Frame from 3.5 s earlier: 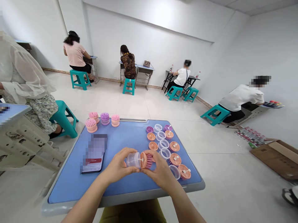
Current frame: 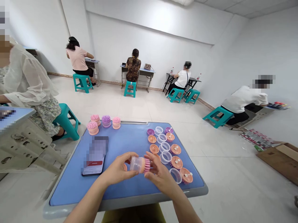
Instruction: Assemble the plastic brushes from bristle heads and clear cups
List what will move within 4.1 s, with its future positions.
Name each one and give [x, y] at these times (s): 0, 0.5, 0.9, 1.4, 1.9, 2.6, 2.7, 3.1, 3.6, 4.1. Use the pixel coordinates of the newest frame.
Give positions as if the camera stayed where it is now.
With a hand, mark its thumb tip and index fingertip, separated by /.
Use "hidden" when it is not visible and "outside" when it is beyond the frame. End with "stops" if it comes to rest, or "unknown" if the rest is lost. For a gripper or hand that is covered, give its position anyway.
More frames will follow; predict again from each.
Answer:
pink bristle head: [145, 165] [146, 166] [146, 167] [149, 167] [145, 171] [145, 179] [145, 179] [149, 182] [155, 188] [154, 189]
clear plastic cup: [136, 164] [137, 165] [137, 166] [139, 168] [136, 171] [133, 180] [133, 179] [138, 183] [144, 191] [143, 191]
peach round lid: [125, 167] [125, 167] [125, 167] [123, 169] [122, 171] [124, 180] [122, 179] [128, 186] [135, 195] [134, 195]
left hand: [137, 172]/[139, 158] [137, 173]/[140, 160] [137, 174]/[141, 161] [140, 175]/[143, 159] [121, 181]/[123, 160] [128, 188]/[126, 166] [128, 187]/[124, 167] [134, 195]/[130, 172] [137, 206]/[137, 178] [136, 207]/[137, 179]
right hand: [146, 170]/[144, 155] [145, 171]/[145, 156] [144, 172]/[143, 158] [145, 167]/[144, 164] [143, 177]/[142, 165] [144, 188]/[141, 170] [144, 189]/[141, 169] [149, 193]/[144, 171] [157, 198]/[152, 178] [154, 199]/[149, 178]

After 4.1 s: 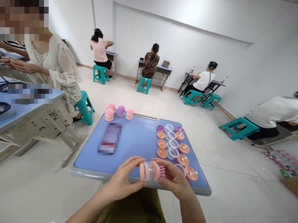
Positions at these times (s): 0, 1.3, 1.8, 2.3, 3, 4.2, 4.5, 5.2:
pink bristle head: [160, 172] [153, 153] [155, 142] [155, 139] [153, 140] [145, 131] [139, 121] [118, 114]
clear plastic cup: [149, 171] [144, 153] [147, 142] [148, 138] [146, 140] [140, 132] [135, 123] [117, 118]
peach round lid: [142, 172] [139, 154] [143, 142] [144, 138] [142, 140] [137, 133] [131, 125] [116, 120]
left hand: [142, 182]/[145, 161] [141, 160]/[143, 148] [144, 147]/[147, 136] [145, 143]/[148, 132] [144, 145]/[145, 135] [138, 138]/[138, 127] [132, 133]/[133, 124] [132, 133]/[135, 127]
right hand: [159, 178]/[156, 162] [153, 161]/[152, 145] [153, 144]/[152, 137] [153, 137]/[151, 138] [149, 141]/[149, 133] [141, 132]/[144, 125] [134, 123]/[138, 118] [117, 119]/[117, 110]

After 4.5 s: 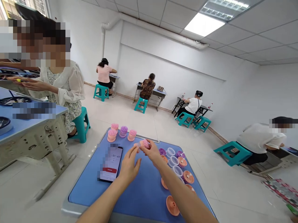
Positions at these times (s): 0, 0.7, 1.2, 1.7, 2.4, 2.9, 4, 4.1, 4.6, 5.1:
pink bristle head: [145, 144] [122, 135] stops
clear plastic cup: [140, 146] [121, 139] [123, 138] stops
peach round lid: [136, 147] [120, 141] [123, 140] stops
pink bristle head: [200, 206] [200, 206] [200, 206] [200, 206] [202, 208] [213, 188] [155, 151] [155, 151] [149, 152] [152, 151]
clear plastic cup: [189, 205] [189, 205] [189, 205] [189, 205] [189, 203] [179, 175] [140, 148] [140, 148] [138, 150] [141, 150]
left hand: [138, 158]/[139, 147] [139, 158]/[143, 151] [142, 157]/[144, 152] [149, 164]/[150, 160] [191, 217]/[191, 197] [183, 183]/[182, 170] [142, 144]/[141, 143] [141, 143]/[141, 143] [140, 144]/[138, 144] [146, 150]/[142, 144]
right hand: [140, 146]/[143, 140] [121, 140]/[121, 130] [171, 145]/[168, 142] [227, 213]/[222, 206] [203, 217]/[204, 196] [209, 194]/[211, 178] [154, 155]/[155, 146] [154, 156]/[155, 145] [149, 154]/[151, 145] [152, 151]/[152, 145]

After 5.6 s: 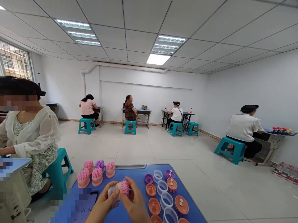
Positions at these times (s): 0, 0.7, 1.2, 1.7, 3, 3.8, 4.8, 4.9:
pink bristle head: [124, 188] [124, 189] [123, 190] [122, 194] [124, 198] [125, 198] [146, 177] [158, 177]
clear plastic cup: [114, 192] [115, 193] [114, 194] [112, 198] [117, 199] [117, 200] [137, 174] [147, 172]
left hand: [118, 187]/[118, 184] [121, 194]/[120, 184] [121, 197]/[121, 190] [119, 192]/[117, 201] [122, 210]/[122, 191] [123, 211]/[123, 192] [133, 201]/[127, 179] [142, 218]/[141, 200]
right hand: [121, 193]/[124, 178] [122, 192]/[125, 180] [122, 194]/[123, 184] [122, 199]/[123, 184] [126, 191]/[125, 192] [124, 192]/[123, 193] [145, 177]/[145, 170] [159, 176]/[157, 169]

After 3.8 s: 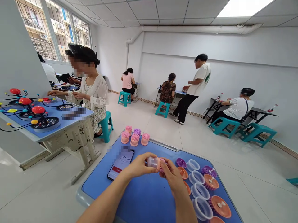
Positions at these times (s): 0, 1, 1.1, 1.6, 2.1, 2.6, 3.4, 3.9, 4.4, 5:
pink bristle head: [161, 165] [190, 159] [209, 166] [247, 200] [188, 164] [178, 169] [175, 166] stops
clear plastic cup: [153, 162] [180, 151] [195, 156] [227, 185] [177, 158] [170, 165] [168, 164] [163, 164] stops
peach round lid: hidden hidden outside outside [169, 175] [159, 169] [154, 160] [156, 162] stops
left hand: [157, 172]/[157, 159] [167, 170]/[163, 150] [174, 186]/[175, 173] outside [168, 185]/[171, 173] [162, 177]/[164, 166] [159, 169]/[156, 153] [160, 173]/[158, 154] [161, 172]/[159, 156] [162, 172]/[160, 156]
right hand: [161, 160]/[158, 160] [191, 159]/[190, 152] [213, 166]/[209, 158] [256, 206]/[248, 189] [191, 165]/[189, 157] [183, 165]/[175, 161] [180, 166]/[178, 159] [172, 168]/[173, 160] stops

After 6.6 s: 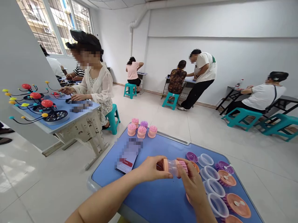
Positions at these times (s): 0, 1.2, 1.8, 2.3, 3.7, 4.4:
clear plastic cup: [172, 168] [170, 163] [170, 165] [171, 166] [171, 162] [171, 162]
peach round lid: [166, 167] [164, 163] [163, 163] [164, 164] [164, 160] [164, 160]
left hand: [174, 178]/[170, 170] [172, 175]/[170, 162] [172, 176]/[170, 162] [172, 178]/[171, 165] [169, 169]/[170, 157] [165, 165]/[169, 154]
right hand: [178, 163]/[176, 160] [176, 167]/[177, 155] [177, 166]/[175, 156] [175, 165]/[173, 160] [178, 164]/[176, 154] [177, 162]/[173, 160]

